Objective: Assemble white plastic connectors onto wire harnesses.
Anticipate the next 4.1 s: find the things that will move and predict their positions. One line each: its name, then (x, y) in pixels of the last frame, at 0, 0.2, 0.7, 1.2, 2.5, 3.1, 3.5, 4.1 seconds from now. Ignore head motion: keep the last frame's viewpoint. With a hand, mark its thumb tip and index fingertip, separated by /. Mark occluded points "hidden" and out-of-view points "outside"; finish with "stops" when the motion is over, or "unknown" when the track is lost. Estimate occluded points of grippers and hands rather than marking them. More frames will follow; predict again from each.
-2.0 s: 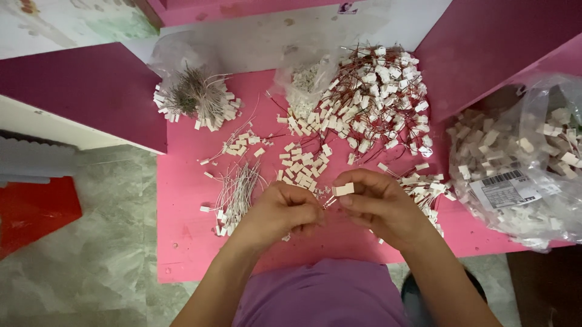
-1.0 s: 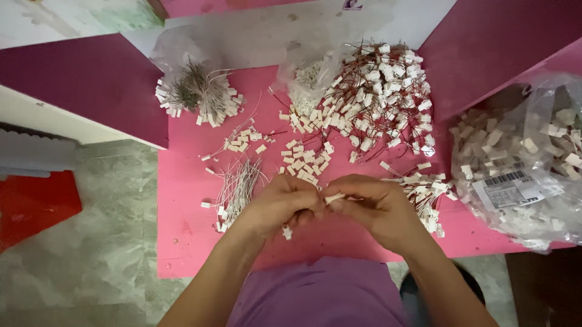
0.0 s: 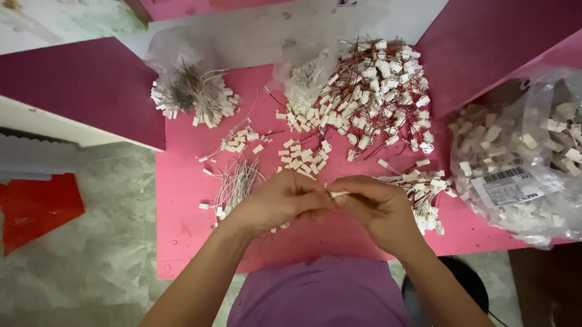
red-black wire harness with white plug: (291, 221) (292, 218) (293, 220) (354, 192) (347, 191) (343, 191) (334, 200) (327, 201)
white plastic connector housing: (339, 193) (337, 194) (334, 200) (372, 185) (348, 189) (345, 188) (336, 198) (328, 200)
left hand: (326, 202)/(327, 211) (323, 198)/(326, 210) (320, 198)/(321, 209) (331, 178)/(331, 183) (341, 196)/(343, 187) (339, 197)/(338, 185) (327, 204)/(331, 193) (318, 210)/(319, 196)
right hand: (340, 201)/(333, 188) (340, 201)/(333, 189) (335, 206)/(329, 192) (380, 187)/(373, 187) (360, 185)/(356, 183) (355, 183)/(354, 186) (349, 190)/(349, 194) (337, 195)/(337, 195)

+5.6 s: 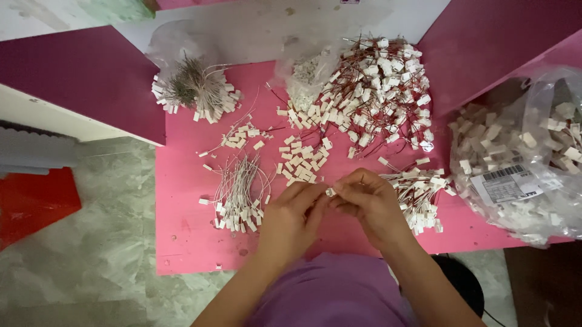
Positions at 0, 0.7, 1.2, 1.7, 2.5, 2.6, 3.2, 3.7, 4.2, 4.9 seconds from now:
red-black wire harness with white plug: (329, 193) (329, 194) (326, 202) (316, 221) (306, 239) (302, 223) (307, 251) (333, 215) (324, 216) (321, 216)
white plastic connector housing: (330, 192) (330, 193) (327, 201) (325, 208) (307, 211) (308, 211) (309, 237) (340, 196) (343, 196) (337, 199)
white wire lead with connector: hidden hidden hidden (263, 203) (271, 185) (289, 181) (286, 192) (317, 179) (323, 182) (320, 189)
left hand: (322, 200)/(323, 187) (325, 202)/(324, 187) (314, 203)/(315, 191) (276, 197)/(272, 196) (259, 178)/(264, 183) (276, 188)/(285, 185) (275, 157)/(282, 152) (313, 191)/(315, 190) (314, 192)/(320, 192) (314, 199)/(323, 204)
right hand: (341, 186)/(339, 187) (340, 186)/(340, 188) (334, 194)/(333, 196) (318, 191)/(317, 201) (294, 201)/(291, 204) (297, 199)/(295, 202) (295, 224)/(293, 221) (332, 178)/(324, 171) (338, 173)/(334, 171) (335, 178)/(331, 183)

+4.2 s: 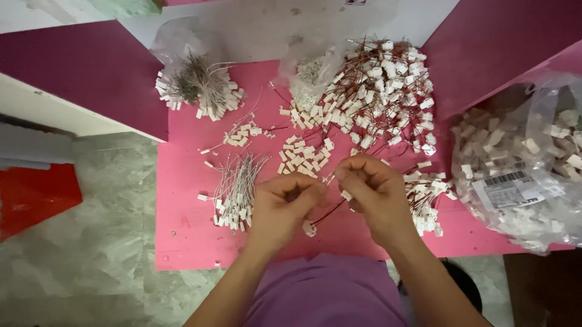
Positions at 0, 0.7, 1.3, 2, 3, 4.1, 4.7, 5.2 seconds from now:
red-black wire harness with white plug: (327, 214) (325, 214) (318, 211) (331, 193) (341, 188) (342, 208) (334, 205) (353, 182)
white plastic connector housing: (346, 194) (341, 198) (338, 191) (333, 190) (346, 185) (355, 197) (351, 193) (355, 179)
white wire lead with connector: (327, 180) (325, 187) (322, 202) (327, 194) (313, 203) (326, 214) (328, 219) (346, 185)
left hand: (318, 190)/(324, 190) (318, 197)/(327, 202) (315, 203)/(321, 210) (324, 199)/(322, 209) (328, 181)/(330, 185) (320, 178)/(321, 170) (344, 183)/(344, 173) (348, 188)/(348, 177)
right hand: (343, 172)/(338, 170) (339, 176)/(336, 181) (345, 172)/(338, 179) (336, 174)/(331, 175) (349, 171)/(343, 179) (355, 184)/(354, 199) (356, 179)/(350, 185) (361, 168)/(364, 178)

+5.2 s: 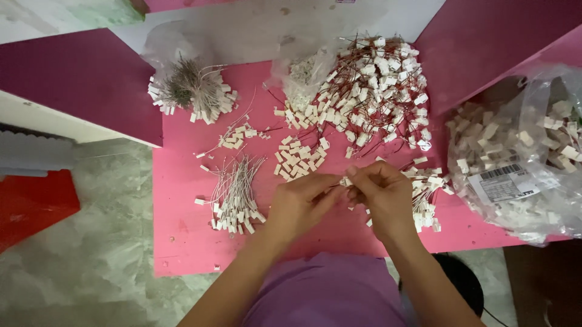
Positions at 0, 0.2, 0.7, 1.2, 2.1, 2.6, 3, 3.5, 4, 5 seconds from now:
red-black wire harness with white plug: (344, 184) (344, 185) (344, 187) (356, 207) hidden hidden hidden hidden hidden hidden
white plastic connector housing: (346, 182) (346, 182) (345, 184) (375, 196) hidden hidden hidden hidden hidden hidden
white wire lead with connector: (336, 187) (338, 188) (338, 190) (343, 214) hidden hidden hidden hidden hidden hidden
red-black wire harness with white plug: hidden hidden hidden hidden hidden (381, 150) (341, 149) (310, 175) (300, 211) (262, 224)
left hand: (338, 191)/(338, 180) (338, 193)/(340, 179) (336, 194)/(338, 181) (336, 207)/(336, 196) (296, 194)/(295, 190) (299, 191)/(299, 187) (307, 179)/(306, 173) (303, 171)/(304, 164) (296, 178)/(303, 175) (273, 193)/(273, 203)
right hand: (351, 170)/(355, 180) (352, 172)/(356, 182) (351, 174)/(354, 185) (381, 186)/(375, 188) (367, 165)/(361, 158) (377, 155)/(374, 145) (336, 151)/(332, 145) (305, 185)/(317, 140) (316, 178)/(313, 156) (299, 199)/(304, 185)

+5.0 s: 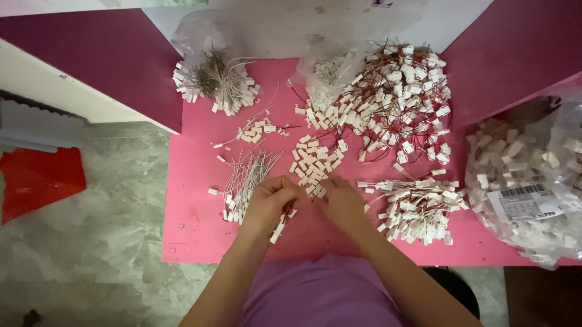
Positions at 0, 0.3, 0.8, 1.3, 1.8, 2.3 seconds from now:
red-black wire harness with white plug: (284, 221) (282, 223) (294, 229) (292, 232) (298, 231) (307, 219)
white plastic connector housing: (321, 192) (318, 192) (335, 188) (344, 191) stops
left hand: (297, 191)/(296, 200) (296, 195)/(295, 203) (315, 205)/(311, 211) (320, 206)/(312, 213) (326, 203)/(322, 209) (323, 203)/(334, 201)
right hand: (316, 199)/(322, 185) (316, 196)/(320, 182) (347, 188)/(337, 183) (358, 189)/(343, 184) (348, 195)/(338, 189) (353, 193)/(342, 186)

